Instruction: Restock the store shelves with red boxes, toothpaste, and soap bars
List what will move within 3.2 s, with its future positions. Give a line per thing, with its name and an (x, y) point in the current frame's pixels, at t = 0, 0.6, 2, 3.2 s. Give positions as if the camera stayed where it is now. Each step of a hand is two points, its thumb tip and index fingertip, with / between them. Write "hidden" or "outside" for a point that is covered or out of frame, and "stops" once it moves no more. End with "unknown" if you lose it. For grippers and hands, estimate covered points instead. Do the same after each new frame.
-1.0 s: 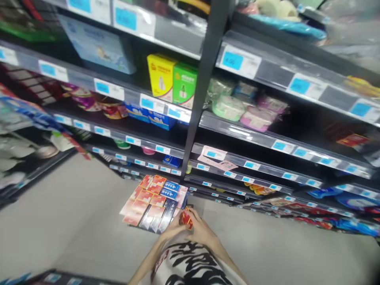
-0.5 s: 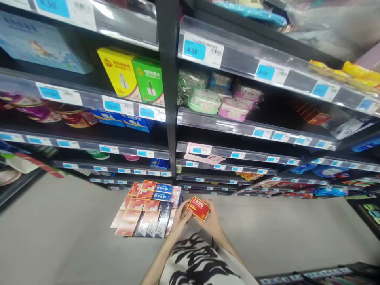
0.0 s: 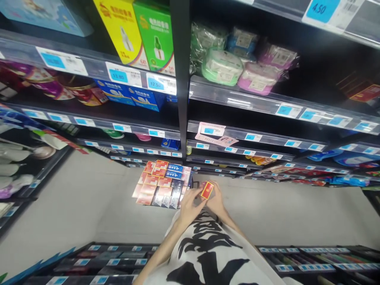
small red soap box with yellow edges: (207, 190) (208, 189) (198, 187) (202, 187)
left hand: (204, 198)/(203, 189) (206, 208)/(214, 204) (190, 187)/(190, 182) (198, 187)/(196, 185)

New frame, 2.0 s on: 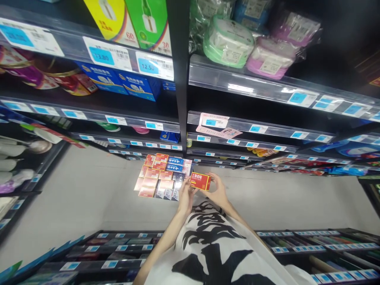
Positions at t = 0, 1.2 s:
left hand: (192, 182)/(192, 177) (200, 182)/(198, 179)

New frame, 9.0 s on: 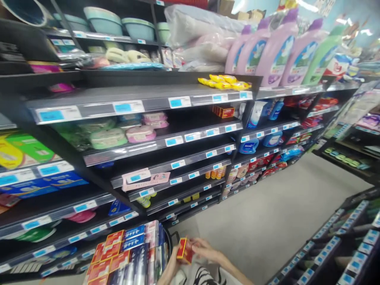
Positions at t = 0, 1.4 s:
small red soap box with yellow edges: (185, 250) (265, 185)
right hand: (190, 249)/(189, 245) (270, 177)/(262, 182)

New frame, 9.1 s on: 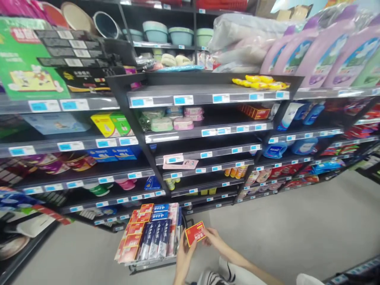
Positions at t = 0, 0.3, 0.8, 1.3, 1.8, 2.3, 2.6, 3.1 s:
small red soap box with yellow edges: (195, 234) (225, 230) (258, 212) (250, 217) (256, 219) (254, 221) (247, 224) (233, 230)
left hand: (194, 239)/(187, 228) (226, 234)/(214, 222) (257, 221)/(248, 206) (260, 223)/(245, 210) (258, 228)/(244, 213) (248, 219)/(242, 214) (243, 218)/(244, 219) (242, 228)/(241, 226)
right hand: (202, 228)/(202, 237) (233, 221)/(232, 228) (267, 211)/(262, 215) (262, 227)/(260, 221) (261, 222)/(258, 216) (261, 215)/(255, 214) (266, 214)/(260, 215) (259, 221)/(257, 223)

